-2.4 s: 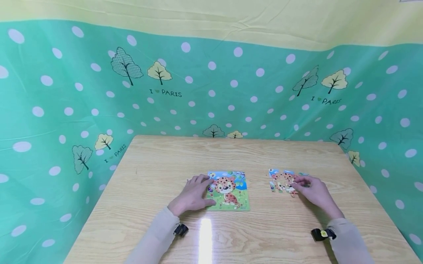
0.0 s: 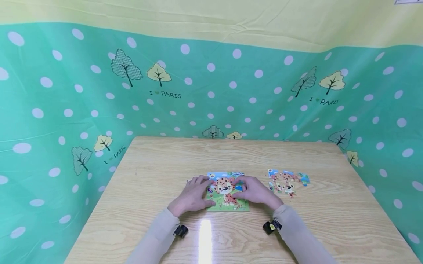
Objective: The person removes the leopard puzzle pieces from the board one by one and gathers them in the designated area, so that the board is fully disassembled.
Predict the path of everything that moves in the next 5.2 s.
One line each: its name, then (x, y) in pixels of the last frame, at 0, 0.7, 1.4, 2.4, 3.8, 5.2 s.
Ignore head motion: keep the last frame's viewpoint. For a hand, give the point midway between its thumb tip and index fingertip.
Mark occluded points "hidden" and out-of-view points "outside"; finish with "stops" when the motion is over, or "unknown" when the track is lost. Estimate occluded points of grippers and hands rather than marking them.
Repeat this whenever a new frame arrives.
blue and green edge puzzle piece: hidden hidden (241, 188) (240, 186) (263, 185) (306, 190)
right hand: (229, 193) (230, 192) (235, 191) (237, 185) (264, 181) (307, 186)

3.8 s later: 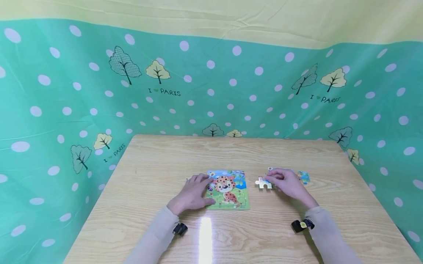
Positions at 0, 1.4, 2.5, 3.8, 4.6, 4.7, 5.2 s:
blue and green edge puzzle piece: (263, 183) (306, 189) stops
right hand: (264, 179) (307, 185) (256, 184) (217, 201) (215, 200) (215, 199) (214, 196)

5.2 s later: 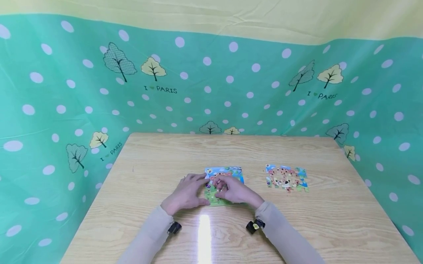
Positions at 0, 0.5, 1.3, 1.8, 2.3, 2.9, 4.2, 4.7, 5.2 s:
green grass corner puzzle piece: (212, 194) (222, 193) (255, 192) (269, 196) (273, 198) stops
leopard body puzzle piece: (226, 198) (226, 198) (226, 198) (226, 198) (226, 198) (226, 198) (226, 196) (228, 195) (239, 192)
right hand: (212, 193) (223, 189) (257, 188) (271, 193) (276, 195) (259, 192) (224, 194) (227, 190) (238, 187)

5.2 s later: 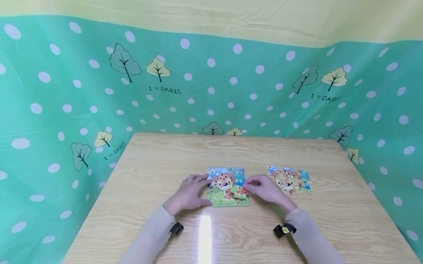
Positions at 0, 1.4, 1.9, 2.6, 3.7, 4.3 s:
leopard body puzzle piece: (241, 193) (270, 193) (281, 193) (294, 199) stops
right hand: (241, 189) (271, 189) (282, 188) (294, 196) (270, 188) (241, 192)

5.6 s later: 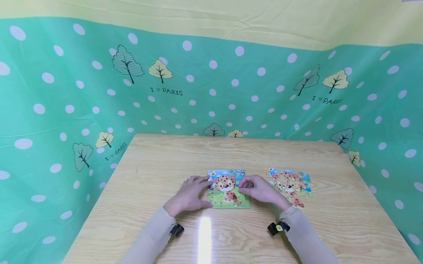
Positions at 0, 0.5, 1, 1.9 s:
leopard tail corner puzzle piece: (241, 199) (240, 197) (246, 195) (293, 200)
right hand: (237, 192) (237, 191) (246, 188) (291, 191)

